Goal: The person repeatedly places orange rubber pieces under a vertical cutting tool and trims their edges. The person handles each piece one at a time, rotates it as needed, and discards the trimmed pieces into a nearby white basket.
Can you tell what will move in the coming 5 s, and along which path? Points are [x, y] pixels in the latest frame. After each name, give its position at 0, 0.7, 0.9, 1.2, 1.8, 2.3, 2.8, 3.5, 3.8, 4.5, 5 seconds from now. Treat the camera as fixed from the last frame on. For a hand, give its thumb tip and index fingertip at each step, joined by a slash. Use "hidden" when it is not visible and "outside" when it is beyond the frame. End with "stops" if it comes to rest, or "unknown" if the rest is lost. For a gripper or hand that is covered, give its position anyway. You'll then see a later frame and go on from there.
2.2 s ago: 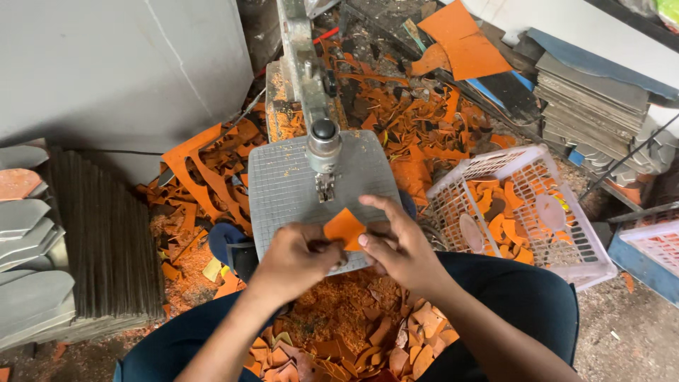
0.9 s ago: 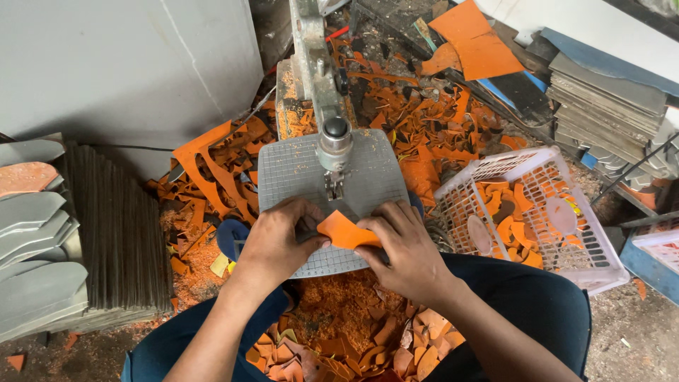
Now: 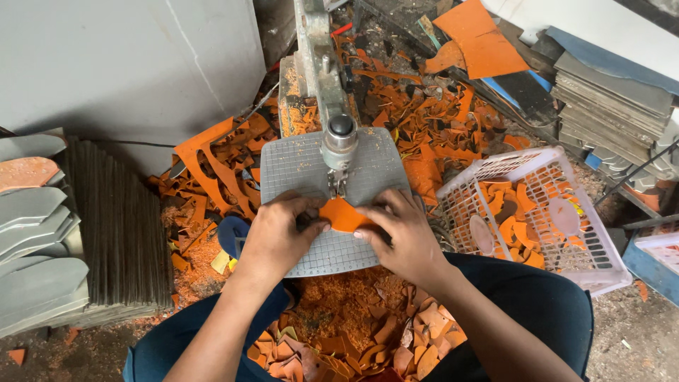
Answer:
curved orange rubber piece: [344, 215] [342, 214] [342, 214] [341, 212] [336, 208] [333, 203] [332, 201] [329, 197] [333, 201] [331, 194] [330, 192]
left hand: [325, 228]/[321, 202] [323, 221]/[323, 199] [321, 219]/[321, 196] [319, 215]/[322, 193] [313, 208]/[318, 188] [311, 203]/[317, 180] [312, 197]/[318, 176] [311, 194]/[314, 170] [347, 233]/[307, 175] [345, 229]/[310, 172] [340, 227]/[314, 169]
right hand: [360, 235]/[359, 210] [356, 231]/[361, 209] [355, 232]/[361, 211] [352, 230]/[361, 210] [346, 227]/[355, 207] [337, 222]/[352, 204] [332, 219]/[351, 201] [326, 221]/[353, 200] [360, 230]/[372, 199] [354, 218]/[362, 187] [351, 218]/[353, 179]

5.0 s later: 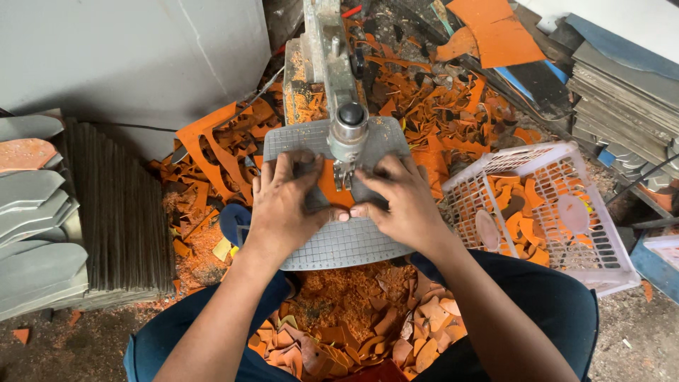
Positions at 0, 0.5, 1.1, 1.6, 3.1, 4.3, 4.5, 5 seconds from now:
curved orange rubber piece: [334, 187] [334, 184] [331, 179] [330, 177] [331, 175] [337, 173] [345, 170] [387, 159]
left hand: [343, 223]/[319, 163] [337, 222]/[321, 157] [336, 219]/[322, 152] [331, 216]/[324, 145] [333, 204]/[327, 161] [323, 198]/[333, 161] [322, 184]/[333, 142] [286, 139]/[284, 121]
right hand: [355, 213]/[358, 174] [352, 213]/[358, 174] [347, 210]/[357, 173] [359, 198]/[359, 168] [377, 189]/[361, 171] [375, 193]/[367, 175] [373, 190]/[369, 168] [400, 178]/[405, 154]

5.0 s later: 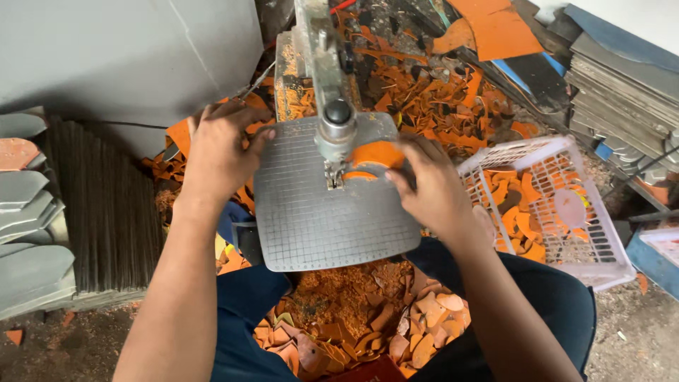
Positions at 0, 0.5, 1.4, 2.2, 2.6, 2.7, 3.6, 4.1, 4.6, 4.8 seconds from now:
curved orange rubber piece: [377, 155] [423, 245] [523, 181] stops
curved orange rubber piece: hidden hidden hidden [343, 244] [346, 223] [364, 216] [348, 223] [377, 244] [381, 246] [373, 245]
left hand: [271, 136]/[269, 116] [266, 156]/[267, 137] [284, 139]/[278, 126] [312, 209]/[315, 210] [322, 227]/[322, 225] [328, 226]/[328, 219] [328, 222]/[331, 219] [359, 219]/[348, 239] [367, 218]/[365, 237] [351, 208]/[354, 237]
right hand: [390, 175]/[395, 149] [466, 266]/[457, 238] [367, 246]/[372, 234] [356, 250]/[365, 253] [368, 234]/[372, 226] [378, 227]/[383, 221] [358, 248]/[361, 209] [378, 220]/[383, 235] [383, 223]/[382, 236] [383, 233]/[382, 243]

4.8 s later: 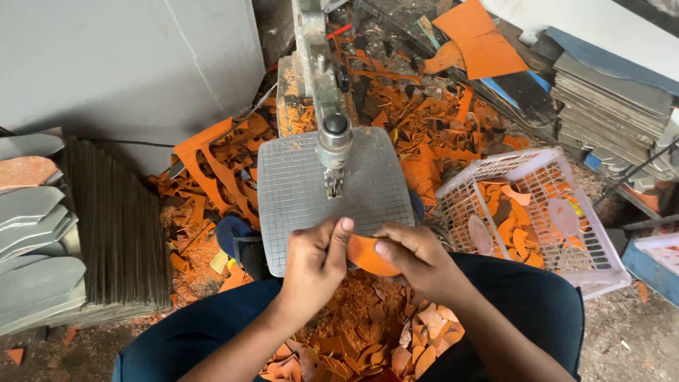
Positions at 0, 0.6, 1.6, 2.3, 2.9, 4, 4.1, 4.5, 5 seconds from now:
curved orange rubber piece: [371, 256] [349, 235] [344, 215] [342, 214] [337, 214] [332, 209] [333, 208] [329, 204] [326, 205]
left hand: [351, 222]/[354, 249] [327, 232]/[321, 208] [327, 219]/[321, 202] [322, 216]/[322, 200] [332, 234]/[318, 190] [325, 225]/[317, 186] [325, 225]/[319, 184] [321, 219]/[319, 175] [317, 214]/[314, 171]
right hand: [381, 245]/[379, 254] [355, 263]/[358, 222] [354, 238]/[357, 207] [344, 239]/[359, 210] [335, 240]/[356, 217] [322, 233]/[348, 206] [321, 231]/[348, 205] [316, 229]/[345, 207] [316, 231]/[345, 203]

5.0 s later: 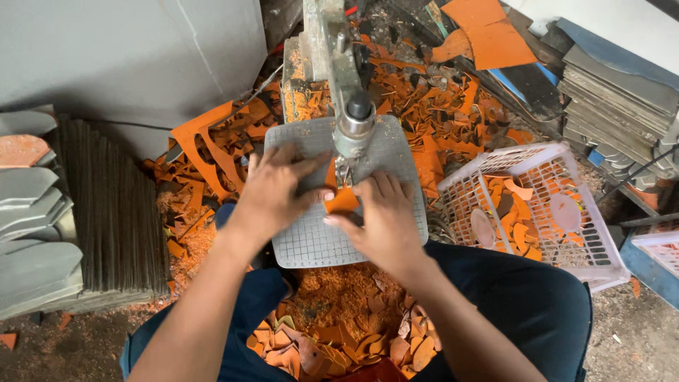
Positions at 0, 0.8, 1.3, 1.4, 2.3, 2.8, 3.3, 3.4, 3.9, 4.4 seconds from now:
curved orange rubber piece: [339, 193] [336, 186] [334, 182] [332, 181] [330, 176] [329, 171] [330, 168] [330, 165] [329, 141] [432, 190]
left hand: [330, 202]/[328, 157] [344, 221]/[329, 168] [338, 215]/[331, 164] [337, 213]/[330, 165] [333, 204]/[327, 165] [332, 198]/[323, 163] [332, 192]/[326, 159] [332, 190]/[326, 158] [322, 153]/[320, 136] [289, 156]/[286, 130]
right hand: [329, 220]/[359, 192] [350, 208]/[360, 164] [347, 203]/[365, 163] [346, 203]/[364, 163] [376, 183]/[363, 169] [377, 181]/[363, 168] [375, 179]/[366, 164] [375, 178]/[367, 165] [368, 157]/[371, 143] [467, 205]/[472, 187]

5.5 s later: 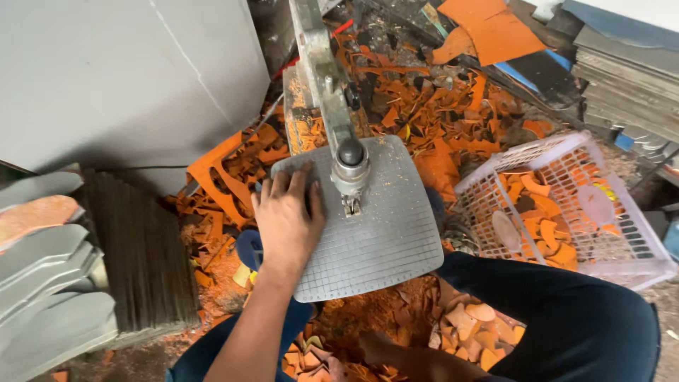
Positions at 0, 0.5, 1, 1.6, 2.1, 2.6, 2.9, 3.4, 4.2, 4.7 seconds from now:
curved orange rubber piece: hidden [356, 330] [389, 253] [374, 253] [371, 246] [370, 238] [367, 237] [363, 235] [359, 233] [355, 229]
left hand: [312, 186]/[308, 165] [317, 201]/[315, 184] [367, 259]/[366, 259] [350, 279]/[345, 247] [354, 271]/[343, 239] [352, 256]/[345, 233] [349, 252]/[346, 233] [345, 248]/[346, 226] [340, 240]/[347, 216] [335, 233]/[342, 210]
right hand: [365, 336]/[369, 327] [389, 319]/[389, 313] [416, 262]/[416, 245] [397, 274]/[405, 268] [396, 263]/[394, 241] [391, 254]/[391, 233] [387, 255]/[390, 234] [386, 251]/[391, 238] [377, 251]/[386, 239] [368, 247]/[379, 237]

